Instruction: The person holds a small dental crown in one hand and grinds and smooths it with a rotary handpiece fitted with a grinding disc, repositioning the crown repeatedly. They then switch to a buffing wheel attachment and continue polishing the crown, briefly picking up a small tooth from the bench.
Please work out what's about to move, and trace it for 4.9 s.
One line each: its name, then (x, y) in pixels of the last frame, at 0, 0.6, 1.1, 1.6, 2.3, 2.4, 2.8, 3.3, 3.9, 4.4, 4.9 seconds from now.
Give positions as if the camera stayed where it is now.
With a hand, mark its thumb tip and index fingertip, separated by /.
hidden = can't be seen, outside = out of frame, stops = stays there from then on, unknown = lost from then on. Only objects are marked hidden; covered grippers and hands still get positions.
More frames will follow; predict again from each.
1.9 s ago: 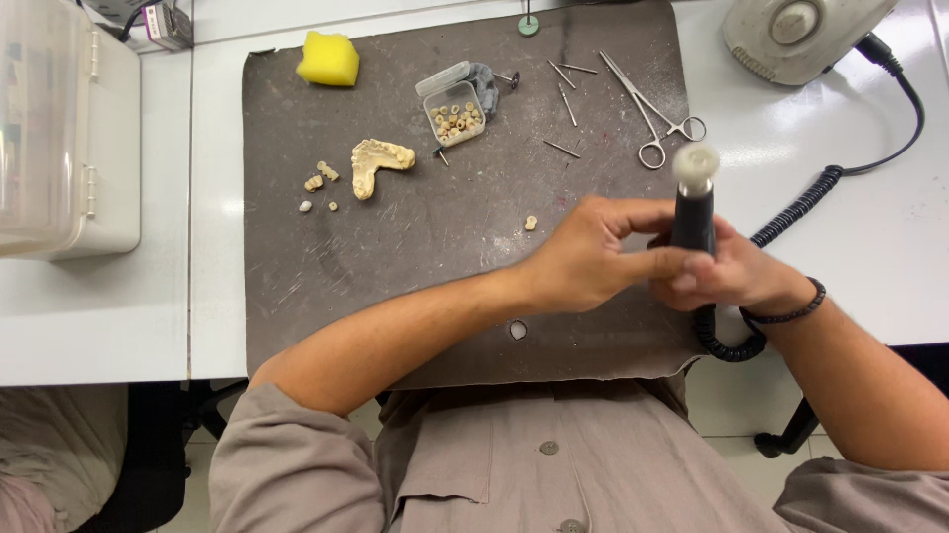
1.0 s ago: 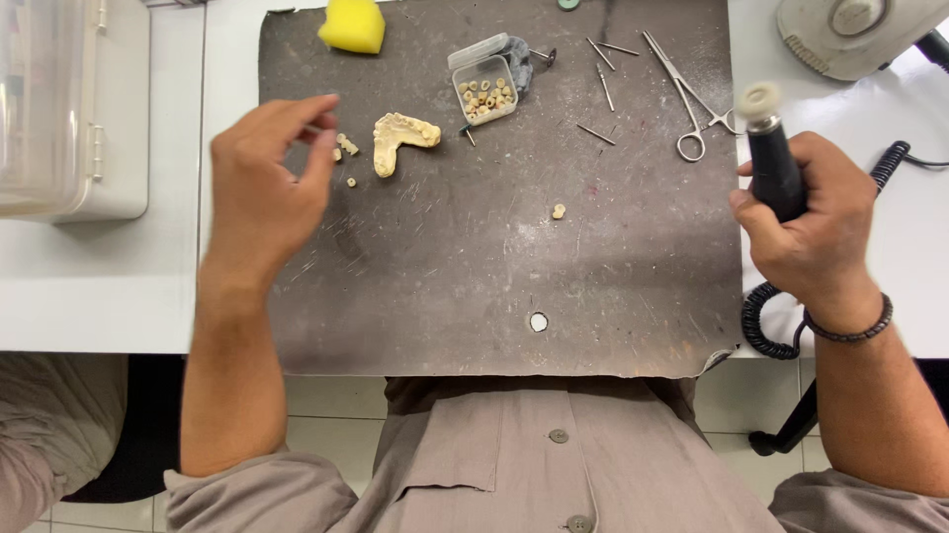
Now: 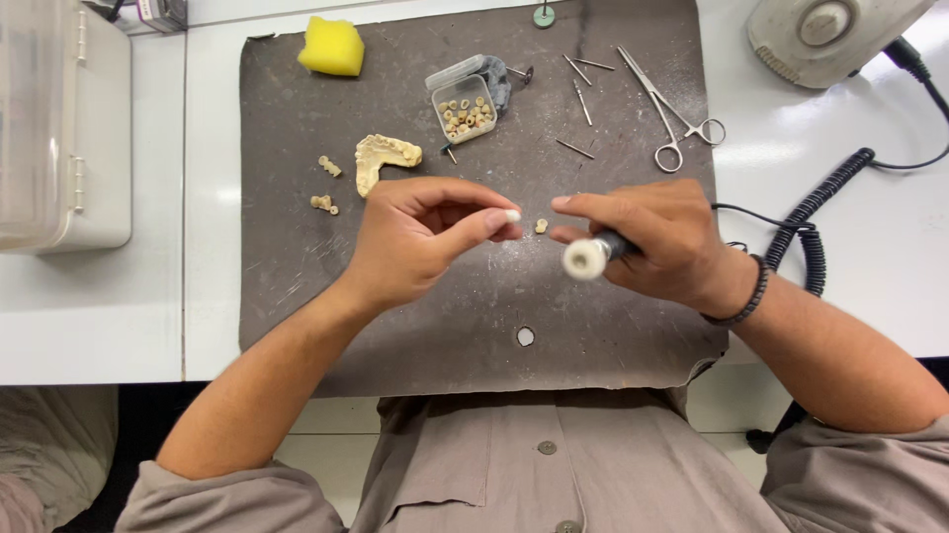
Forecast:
black rotary handpiece with white buffing wheel: (620, 241) (650, 224) (638, 196) (655, 211) (663, 206) (663, 206) (656, 217) (661, 218) (656, 225) (665, 219) (656, 229)
small white dental crown: (512, 216) (560, 219) (557, 218) (571, 236) (572, 236) (573, 237) (572, 242) (571, 236) (578, 252) (579, 254) (571, 240)
left hand: (492, 217)/(504, 205) (551, 235)/(558, 216) (551, 233)/(557, 209) (559, 248)/(566, 236) (557, 248)/(564, 236) (559, 249)/(564, 236) (560, 252)/(566, 238) (558, 249)/(574, 226) (563, 262)/(577, 242) (564, 263)/(578, 244) (556, 247)/(574, 223)
right hand: (564, 241)/(566, 208) (571, 234)/(575, 213) (596, 215)/(607, 193) (558, 267)/(635, 232) (563, 264)/(637, 226) (562, 263)/(641, 226) (556, 267)/(637, 237) (569, 257)/(638, 231) (562, 274)/(637, 248) (563, 272)/(640, 237) (564, 268)/(643, 243)

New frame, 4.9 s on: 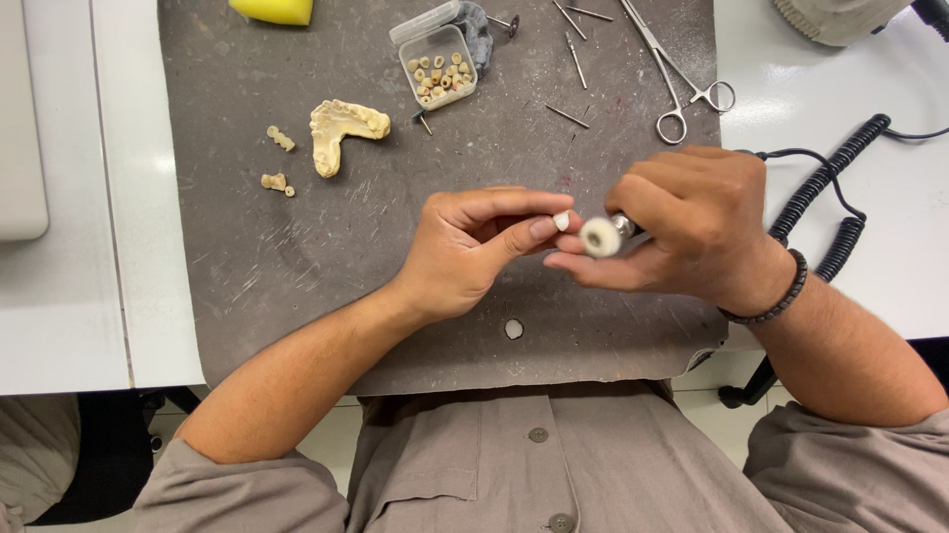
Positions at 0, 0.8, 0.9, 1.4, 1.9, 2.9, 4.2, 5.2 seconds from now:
black rotary handpiece with white buffing wheel: (655, 207) (650, 232) (653, 221) (647, 211) (654, 206) (676, 198) (660, 222) (655, 202)
left hand: (545, 228)/(565, 201) (553, 239)/(562, 213) (554, 240)/(562, 215) (563, 254)/(563, 223) (562, 255)/(565, 225) (567, 252)/(574, 222) (552, 229)/(561, 202) (555, 241)/(564, 225)
right hand: (554, 251)/(641, 223) (564, 253)/(586, 218) (557, 268)/(609, 220) (541, 267)/(624, 227) (542, 269)/(633, 221) (558, 261)/(663, 223) (574, 224)/(582, 197) (549, 256)/(632, 217)

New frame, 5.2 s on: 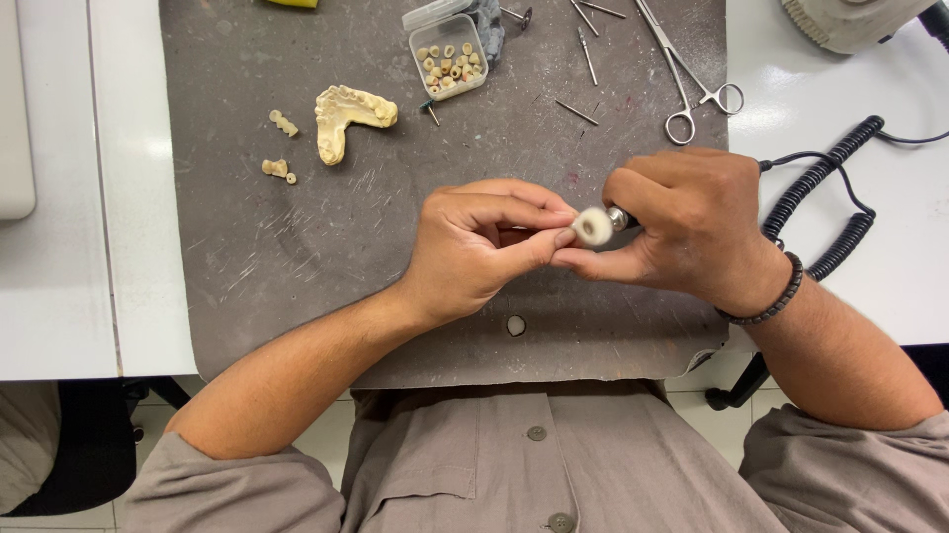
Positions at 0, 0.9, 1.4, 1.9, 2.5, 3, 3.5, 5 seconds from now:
black rotary handpiece with white buffing wheel: (660, 203) (668, 231) (675, 198) (677, 203) (680, 206) (686, 232) (677, 223) (662, 169)
small white dental crown: hidden (575, 218) (584, 228) (580, 230) (583, 263) (579, 239) (578, 218) (368, 320)
left hand: (559, 238)/(569, 223) (559, 235)/(568, 214) (559, 239)/(574, 223) (562, 241)/(572, 223) (564, 264)/(574, 255) (556, 255)/(563, 241) (556, 240)/(570, 214) (371, 337)/(379, 303)
right hand: (552, 254)/(636, 217) (583, 233)/(588, 202) (565, 262)/(660, 214) (561, 256)/(653, 223) (561, 290)/(665, 238) (585, 248)/(608, 216) (581, 252)/(623, 217) (586, 176)/(625, 167)

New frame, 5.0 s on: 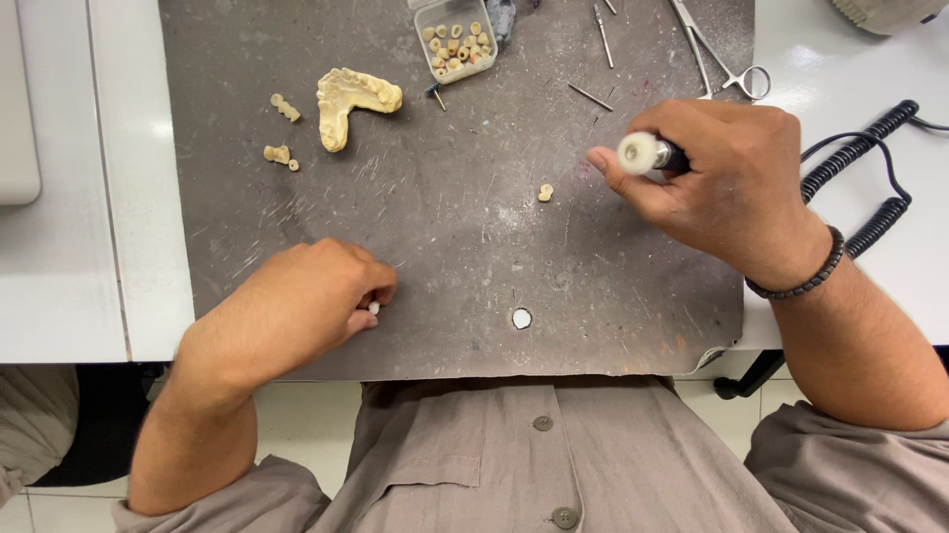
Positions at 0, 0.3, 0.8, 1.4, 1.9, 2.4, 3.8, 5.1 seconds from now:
black rotary handpiece with white buffing wheel: (678, 157) (660, 179) (657, 208) (653, 200) (666, 187) (650, 226) (650, 219) (654, 219)
small white dental crown: (374, 308) (432, 277) (560, 208) (559, 231) (563, 219) (558, 212) (571, 246) (571, 252)
left hand: (377, 325)/(384, 291) (440, 233)/(459, 211) (545, 221)/(555, 196) (549, 242)/(561, 215) (551, 233)/(563, 207) (542, 226)/(550, 209) (543, 257)/(557, 243) (549, 272)/(558, 252)
right hand: (598, 163)/(639, 155) (581, 186)/(617, 170) (563, 232)/(603, 205) (543, 265)/(629, 219) (556, 244)/(646, 201) (562, 247)/(575, 207) (545, 271)/(631, 233) (552, 272)/(637, 235)

